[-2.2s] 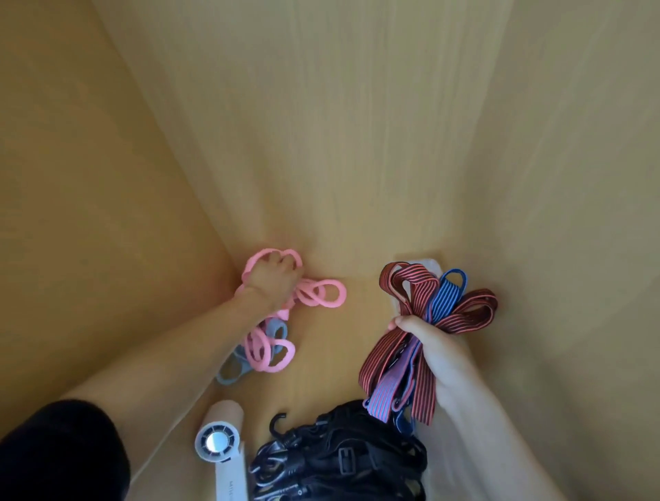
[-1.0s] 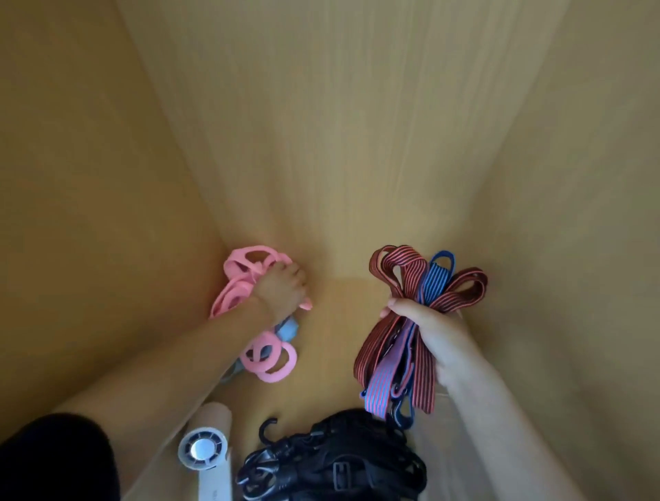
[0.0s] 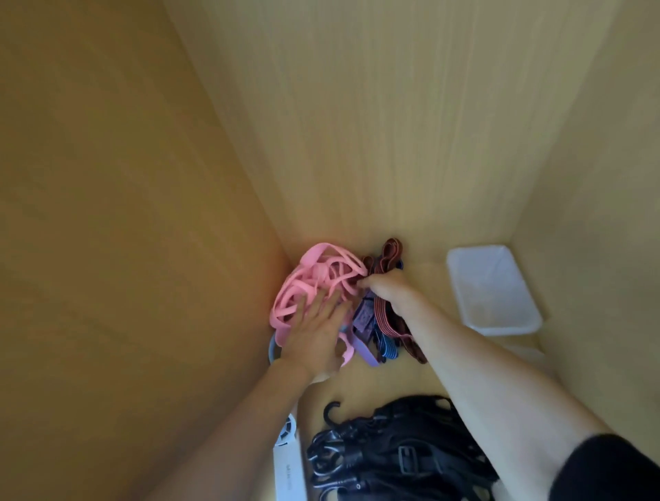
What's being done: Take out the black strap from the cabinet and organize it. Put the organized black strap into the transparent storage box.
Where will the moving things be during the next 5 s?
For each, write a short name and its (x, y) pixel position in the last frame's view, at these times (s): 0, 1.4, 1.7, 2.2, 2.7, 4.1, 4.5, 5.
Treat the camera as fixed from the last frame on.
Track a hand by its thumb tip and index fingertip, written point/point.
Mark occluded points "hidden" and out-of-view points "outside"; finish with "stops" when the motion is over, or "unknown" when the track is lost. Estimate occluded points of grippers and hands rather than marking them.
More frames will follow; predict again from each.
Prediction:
bunch of colorful striped straps: (382, 310) (406, 305) stops
pile of black straps: (402, 455) (397, 428) (396, 407) (386, 353) (391, 364) (385, 372) stops
transparent storage box: (493, 289) (493, 289) (493, 289) (493, 289) (493, 289) (520, 355) outside outside
left hand: (342, 346)/(348, 296) (393, 453)/(382, 393) (383, 417)/(379, 372) (374, 376)/(370, 337) (398, 406)/(372, 326) (379, 457)/(396, 445) (316, 430)/(358, 426) (324, 482)/(348, 476)
right hand: (353, 286)/(368, 283) (407, 464)/(414, 423) (403, 427)/(412, 393) (390, 380)/(404, 342) (386, 405)/(412, 330) (520, 364)/(511, 360) outside outside

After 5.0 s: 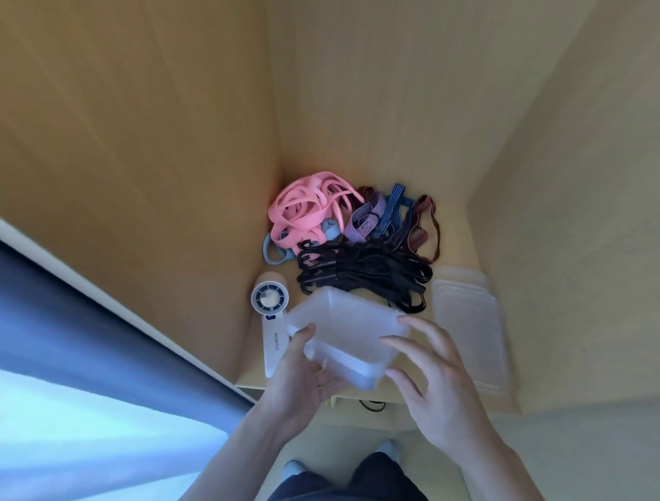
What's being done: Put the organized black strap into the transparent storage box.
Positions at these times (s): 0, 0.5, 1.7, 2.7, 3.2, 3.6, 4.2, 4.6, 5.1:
black strap with hooks: hidden hidden hidden hidden hidden (345, 249) (440, 199) (470, 145) (460, 123)
transparent storage box: (345, 335) (361, 347) (374, 351) (383, 338) stops
left hand: (318, 326)/(332, 333) (330, 322)/(345, 337) (340, 359)/(339, 369) (322, 350)/(310, 315) (305, 362)/(306, 334) (290, 361)/(304, 340) (395, 259)/(387, 238) (426, 214)/(426, 224) (385, 200)/(377, 224)
right hand: (387, 368)/(382, 343) (390, 383)/(391, 367) (421, 366)/(418, 312) (400, 309)/(394, 287) (315, 256)/(316, 240) (355, 243)/(342, 238) (449, 150)/(447, 126) (546, 40)/(562, 3) outside

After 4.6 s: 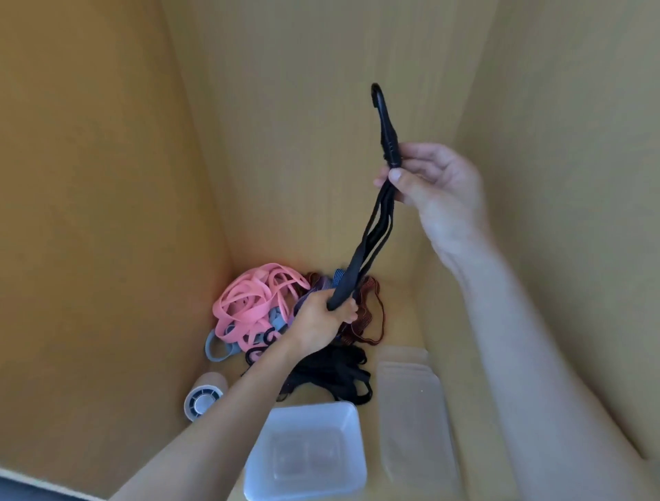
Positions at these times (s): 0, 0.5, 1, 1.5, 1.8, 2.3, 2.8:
black strap with hooks: (366, 248) (352, 233) (367, 194) (358, 211) (362, 274) (304, 322) (315, 333)
left hand: (351, 303)/(351, 312) (311, 293)/(306, 316) (309, 295)/(298, 328) (267, 299)/(267, 314) (272, 294)/(280, 314) (295, 309)/(301, 322) (294, 345)/(319, 329)
right hand: (391, 178)/(394, 156) (438, 115)/(444, 97) (446, 42)/(446, 48) (431, 70)/(442, 60) (397, 156)/(396, 145) (321, 301)/(312, 287) (344, 328)/(330, 315)

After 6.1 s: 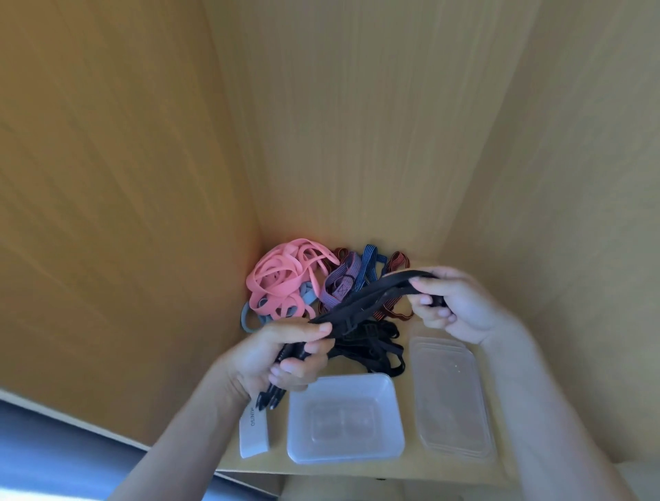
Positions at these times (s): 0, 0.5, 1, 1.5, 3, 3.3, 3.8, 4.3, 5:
black strap with hooks: (359, 307) (356, 319) (366, 342) (350, 312) (362, 322) (380, 314) (367, 323) (351, 336) (337, 320)
left hand: (338, 326)/(312, 343) (318, 299)/(301, 331) (353, 310)/(323, 341) (343, 320)/(308, 344) (350, 275)/(380, 283) (389, 308)/(399, 318) (375, 353)/(376, 356) (348, 356)/(352, 361) (337, 321)/(343, 331)
right hand: (406, 286)/(388, 286) (393, 362)/(368, 323) (350, 375)/(339, 298) (361, 322)/(345, 309) (353, 285)/(347, 275) (386, 267)/(376, 272) (373, 270)/(365, 274) (363, 339)/(342, 312) (351, 318)/(334, 292)

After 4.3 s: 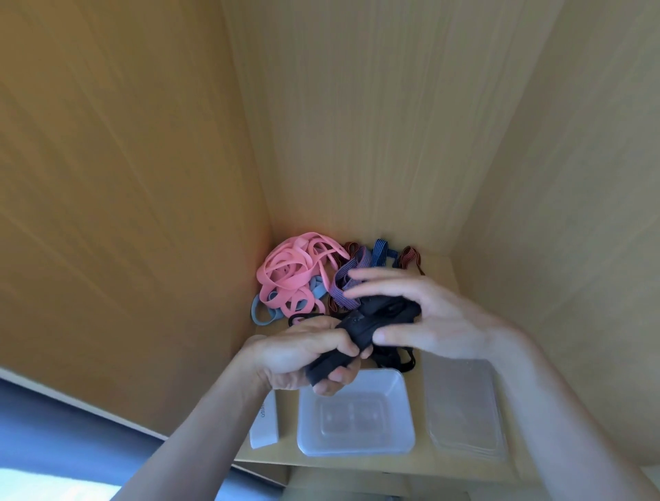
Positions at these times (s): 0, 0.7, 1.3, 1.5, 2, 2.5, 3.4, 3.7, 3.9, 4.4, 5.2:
black strap with hooks: (361, 331) (346, 314) (333, 317) (337, 333) (316, 367) (309, 383) (319, 401) (319, 408) (317, 409) (322, 413) (324, 416)
left hand: (358, 350)/(362, 355) (346, 315)/(353, 325) (339, 325)/(354, 316) (342, 326)/(352, 322) (337, 366)/(330, 357) (312, 387)/(330, 380) (325, 429)/(313, 384) (329, 435)/(314, 403) (328, 431)/(314, 387) (329, 426)/(327, 371) (330, 424)/(330, 374)
right hand: (373, 333)/(352, 306) (361, 312)/(344, 286) (345, 343)/(344, 308) (348, 352)/(345, 343) (333, 394)/(337, 367) (307, 401)/(310, 393) (334, 405)/(333, 424) (334, 421)/(337, 437) (332, 420)/(332, 410) (334, 422)/(327, 420) (338, 410)/(346, 403)

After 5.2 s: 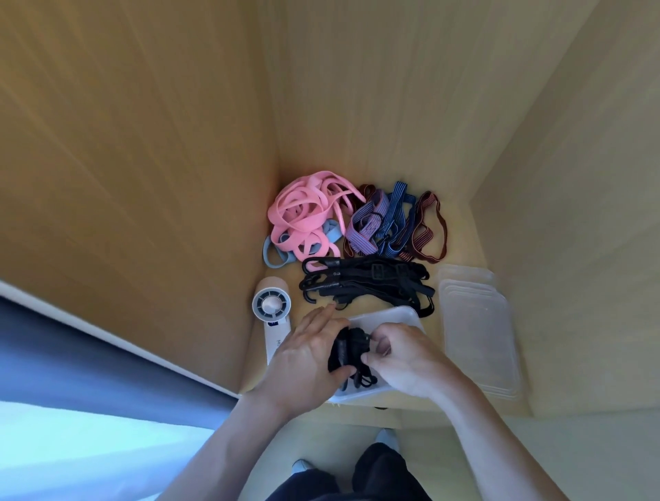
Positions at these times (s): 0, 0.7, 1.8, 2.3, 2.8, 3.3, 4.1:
black strap with hooks: (353, 355) (365, 347) stops
black strap with hooks: hidden (361, 268) (415, 185) (450, 137) (420, 104) (409, 85) (367, 95)
transparent storage box: (375, 352) (396, 341) stops
left hand: (355, 364)/(353, 316) (338, 290)/(342, 266) (407, 161)/(411, 157) (377, 109)/(387, 115) (410, 174)/(405, 157) (388, 123)/(379, 129) (370, 73)/(370, 91)
right hand: (362, 351)/(368, 345) (403, 272)/(391, 268) (400, 238)/(403, 236) (448, 139)/(438, 157) (454, 35)/(437, 45) (459, 19)/(441, 26) (345, 198)/(344, 190)

